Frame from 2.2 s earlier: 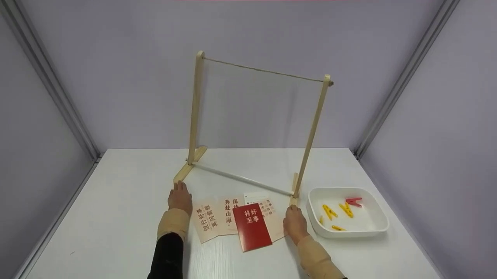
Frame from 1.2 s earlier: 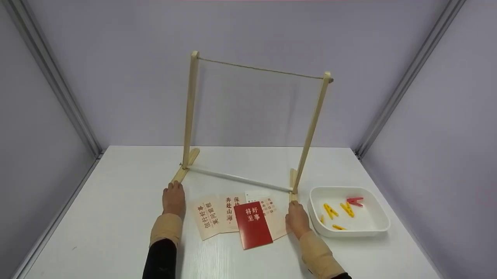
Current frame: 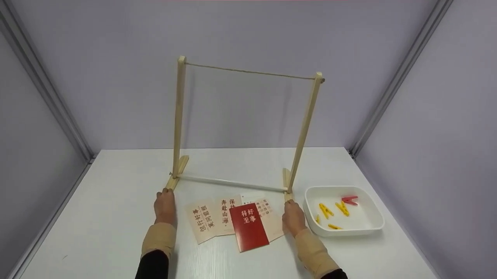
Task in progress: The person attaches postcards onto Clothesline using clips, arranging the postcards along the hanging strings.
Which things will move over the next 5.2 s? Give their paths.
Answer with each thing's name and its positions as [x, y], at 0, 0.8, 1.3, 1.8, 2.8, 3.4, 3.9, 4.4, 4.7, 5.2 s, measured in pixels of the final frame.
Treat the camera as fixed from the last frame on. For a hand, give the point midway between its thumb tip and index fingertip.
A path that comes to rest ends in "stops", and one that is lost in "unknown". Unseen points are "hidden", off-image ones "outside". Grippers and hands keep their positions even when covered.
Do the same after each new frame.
left hand: [168, 197] [166, 207] [166, 209] [166, 211] [165, 212] [165, 212] [233, 201] [304, 217] [312, 219] [314, 219]
right hand: [286, 210] [286, 210] [287, 209] [288, 208] [288, 209] [288, 208] [293, 203] [389, 210] [384, 216] [383, 216]

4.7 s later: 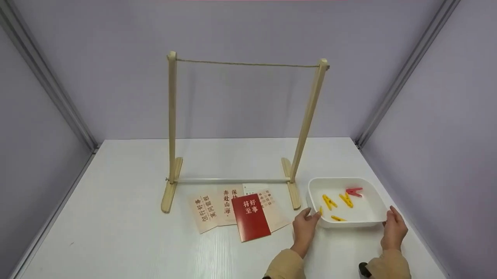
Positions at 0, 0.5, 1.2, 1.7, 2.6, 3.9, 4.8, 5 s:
white plastic tray: [348, 202] [348, 202] [344, 199] [342, 198] stops
left hand: [314, 211] [317, 211] [311, 207] [303, 198] stops
right hand: [390, 208] [388, 209] [383, 205] [380, 201] [375, 196] [373, 194] [327, 190] [323, 194]

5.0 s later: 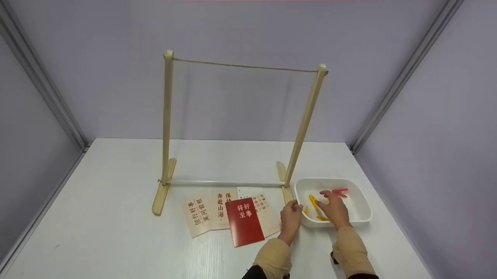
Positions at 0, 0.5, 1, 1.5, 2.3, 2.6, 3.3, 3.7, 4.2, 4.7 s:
red postcard: [245, 222] [245, 222] [245, 222] [245, 222] [245, 222] [245, 222] [245, 221] [249, 216] [250, 206] [253, 194]
yellow clothespin: [314, 201] [315, 201] [321, 198] stops
left hand: [299, 203] [299, 203] [298, 203] [299, 203] [293, 201] [269, 201] [240, 210] [238, 196] [239, 190] [243, 179]

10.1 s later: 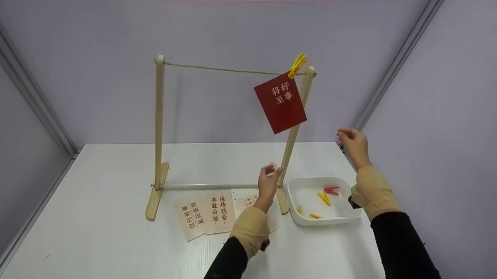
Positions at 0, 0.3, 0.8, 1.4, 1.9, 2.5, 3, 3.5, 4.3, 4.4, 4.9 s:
beige postcard with small red text: [253, 205] [253, 205] [253, 205] [253, 205] [253, 205] [253, 205] [253, 205] [253, 205] [253, 205] [253, 205] [258, 218]
left hand: [277, 166] [287, 191] [292, 203] [293, 203] [292, 204] [291, 204] [292, 204] [291, 204] [290, 204] [286, 201] [248, 210]
right hand: [338, 131] [332, 168] [324, 195] [323, 201] [321, 205] [321, 197] [322, 192] stops

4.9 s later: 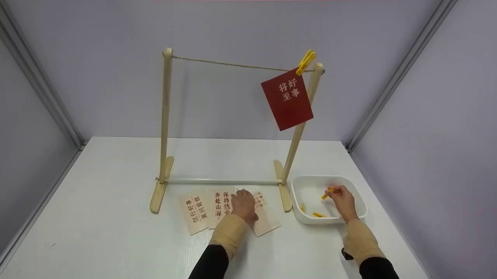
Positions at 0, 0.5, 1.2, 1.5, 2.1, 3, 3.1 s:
beige postcard with small red text: [262, 214] [263, 208] [259, 209] [261, 206] [256, 168] [264, 113] [265, 110]
yellow clothespin: [328, 193] [328, 193] [328, 193] [328, 193] [334, 180] [348, 52] [337, 39]
left hand: [251, 206] [250, 196] [250, 195] [252, 193] [246, 161] [252, 106] [252, 103]
right hand: [327, 190] [328, 190] [327, 190] [328, 190] [336, 175] [351, 47] [340, 35]

